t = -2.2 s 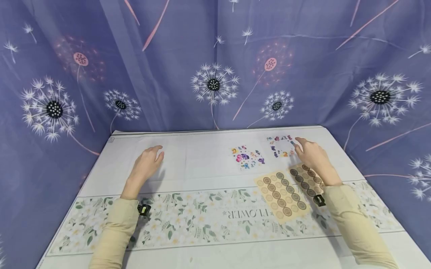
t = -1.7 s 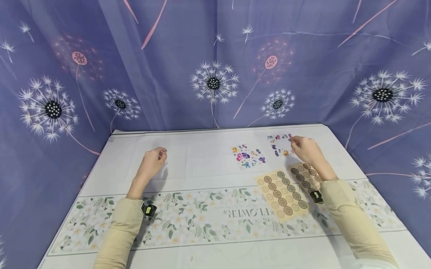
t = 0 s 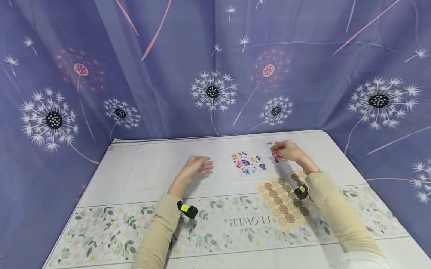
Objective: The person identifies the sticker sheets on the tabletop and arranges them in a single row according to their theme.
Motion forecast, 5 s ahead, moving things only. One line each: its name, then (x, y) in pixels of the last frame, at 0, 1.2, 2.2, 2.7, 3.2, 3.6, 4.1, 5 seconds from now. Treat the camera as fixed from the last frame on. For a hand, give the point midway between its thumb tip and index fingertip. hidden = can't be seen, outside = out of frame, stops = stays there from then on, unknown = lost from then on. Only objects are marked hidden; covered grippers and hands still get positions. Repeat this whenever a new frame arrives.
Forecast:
clear sticker sheet filled with colorful ponies: (249, 162) (249, 162) (248, 163) (248, 161) (247, 163) (245, 165) (241, 167) (232, 169)
left hand: (210, 159) (226, 158) (234, 161) (234, 160) (235, 161) (237, 163) (231, 165) (219, 167)
right hand: (276, 152) (266, 151) (262, 154) (261, 155) (261, 156) (261, 157) (258, 159) (248, 162)

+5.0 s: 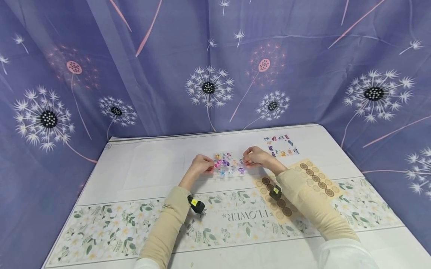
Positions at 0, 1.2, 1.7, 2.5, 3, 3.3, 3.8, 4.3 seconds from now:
clear sticker sheet filled with colorful ponies: (229, 165) (210, 165) (206, 168) (199, 172) (193, 174) (190, 175) (184, 178) (181, 178)
left hand: (216, 163) (198, 165) (194, 167) (187, 171) (180, 171) (177, 172) (170, 174) (167, 175)
right hand: (245, 158) (227, 161) (225, 161) (217, 164) (211, 168) (208, 169) (202, 171) (200, 172)

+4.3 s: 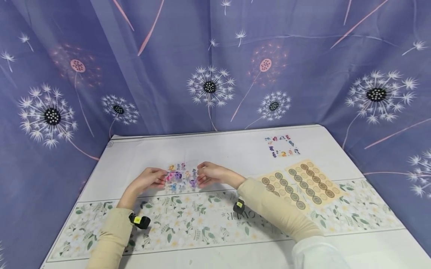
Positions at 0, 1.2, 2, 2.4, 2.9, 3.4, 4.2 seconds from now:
clear sticker sheet filled with colorful ponies: (181, 177) (172, 181) (165, 183) (162, 183) (160, 184) (158, 186) (157, 187)
left hand: (168, 174) (158, 177) (152, 183) (149, 183) (146, 184) stops
right hand: (200, 171) (191, 176) (183, 178) (180, 179) (177, 180) stops

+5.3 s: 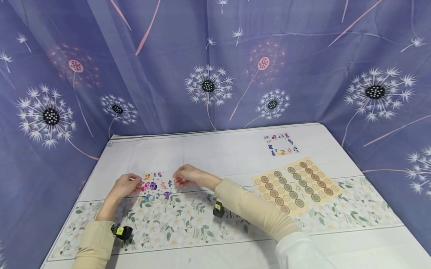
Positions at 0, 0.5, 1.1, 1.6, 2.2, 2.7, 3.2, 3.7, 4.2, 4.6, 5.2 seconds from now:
left hand: (142, 181) (147, 176) (155, 172) (162, 170) (168, 168) (173, 168) (177, 168) (182, 168) (186, 169) (188, 169) (196, 167)
right hand: (176, 178) (183, 170) (191, 165) (196, 164) (201, 161) (207, 160) (210, 159) (215, 158) (221, 158) (225, 158) (232, 154)

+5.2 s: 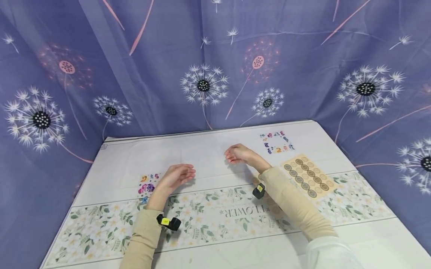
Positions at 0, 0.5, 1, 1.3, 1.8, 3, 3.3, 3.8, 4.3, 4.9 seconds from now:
left hand: (193, 167) (198, 166) (204, 166) (207, 166) (211, 166) (222, 166) (224, 166) (227, 165) (231, 163) (234, 163)
right hand: (229, 153) (237, 153) (242, 152) (244, 151) (249, 150) (260, 148) (261, 149) (265, 147) (268, 145) (272, 144)

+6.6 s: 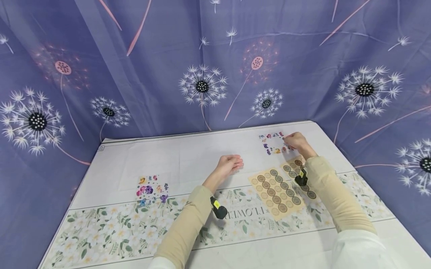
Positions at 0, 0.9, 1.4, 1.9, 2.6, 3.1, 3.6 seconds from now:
left hand: (242, 158) (248, 156) (254, 156) (259, 156) (269, 156) stops

